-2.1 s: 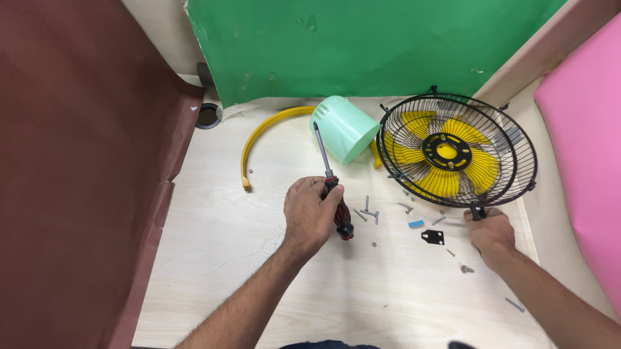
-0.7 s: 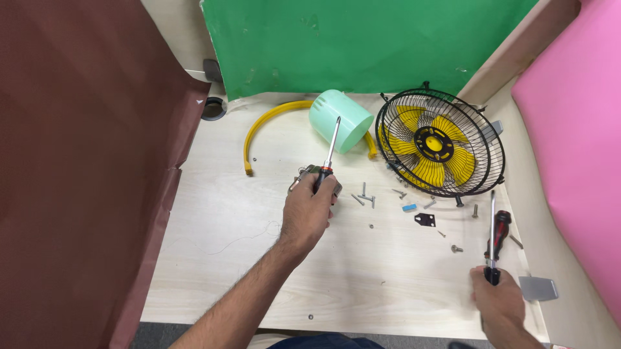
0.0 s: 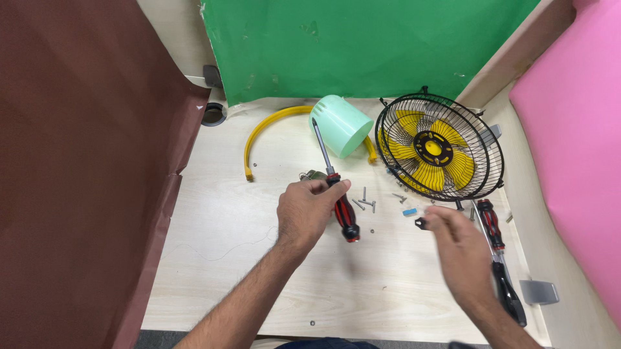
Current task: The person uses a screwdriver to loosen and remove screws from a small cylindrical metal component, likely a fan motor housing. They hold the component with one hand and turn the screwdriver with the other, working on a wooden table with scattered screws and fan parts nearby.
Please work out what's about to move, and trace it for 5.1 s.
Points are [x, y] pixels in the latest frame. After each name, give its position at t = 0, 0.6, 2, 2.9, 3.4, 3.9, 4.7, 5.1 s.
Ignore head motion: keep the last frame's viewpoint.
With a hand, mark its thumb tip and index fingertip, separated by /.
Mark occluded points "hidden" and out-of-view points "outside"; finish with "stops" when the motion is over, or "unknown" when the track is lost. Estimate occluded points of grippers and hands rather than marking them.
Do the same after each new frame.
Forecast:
red and black Phillips screwdriver: [336, 187] [365, 214] [349, 233] [329, 243] [321, 222] [281, 189] [271, 171] [262, 170]
cylindrical metal fan motor: [313, 184] [318, 195] [301, 192] [276, 195] [256, 185] [218, 167] [219, 160] [218, 158]
left hand: [346, 188]/[338, 205] [286, 221]/[296, 167] [312, 199]/[289, 177] [282, 205]/[275, 183] [264, 188]/[249, 172] [224, 168]/[209, 148] [227, 160]/[211, 141] [226, 157]/[210, 142]
right hand: [433, 222]/[430, 214] [360, 219]/[362, 234] [342, 234]/[342, 252] [324, 239]/[321, 255] [317, 218]/[316, 235] [273, 187]/[276, 207] [261, 166]/[267, 190] [254, 160]/[257, 187]

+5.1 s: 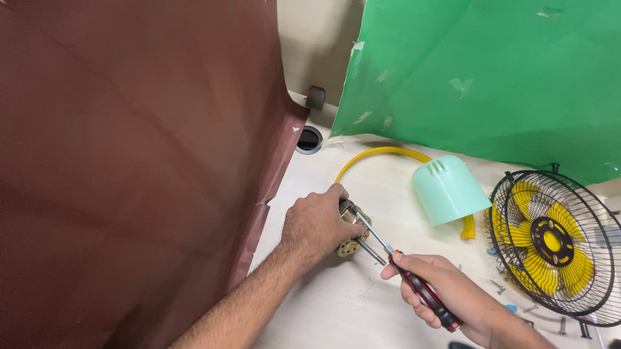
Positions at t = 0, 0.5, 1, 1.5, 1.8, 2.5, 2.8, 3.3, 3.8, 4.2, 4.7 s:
red and black Phillips screwdriver: [401, 264] [403, 266] [404, 269] [418, 285] [437, 314] outside outside outside outside outside outside
cylindrical metal fan motor: [348, 229] [353, 229] [353, 231] [365, 242] [384, 259] [443, 299] [447, 306] [472, 313] stops
left hand: [361, 233]/[340, 204] [364, 237]/[343, 204] [364, 239]/[344, 206] [374, 257]/[355, 217] [391, 274]/[378, 231] [442, 317]/[437, 268] [450, 325]/[442, 274] [477, 334]/[464, 276] [475, 337]/[459, 280] [472, 335]/[461, 281] [477, 338]/[464, 284]
right hand: [396, 251]/[386, 277] [410, 256]/[390, 278] [409, 257]/[393, 285] [419, 270]/[403, 298] [442, 304]/[420, 324] outside outside outside outside outside outside

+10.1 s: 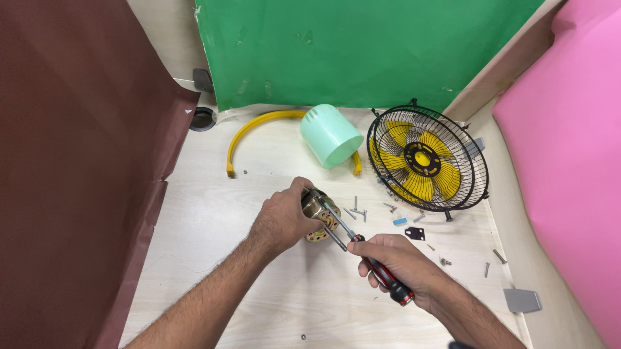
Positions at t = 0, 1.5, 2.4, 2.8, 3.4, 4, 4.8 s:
right hand: [351, 244]/[360, 258] [355, 242]/[359, 259] stops

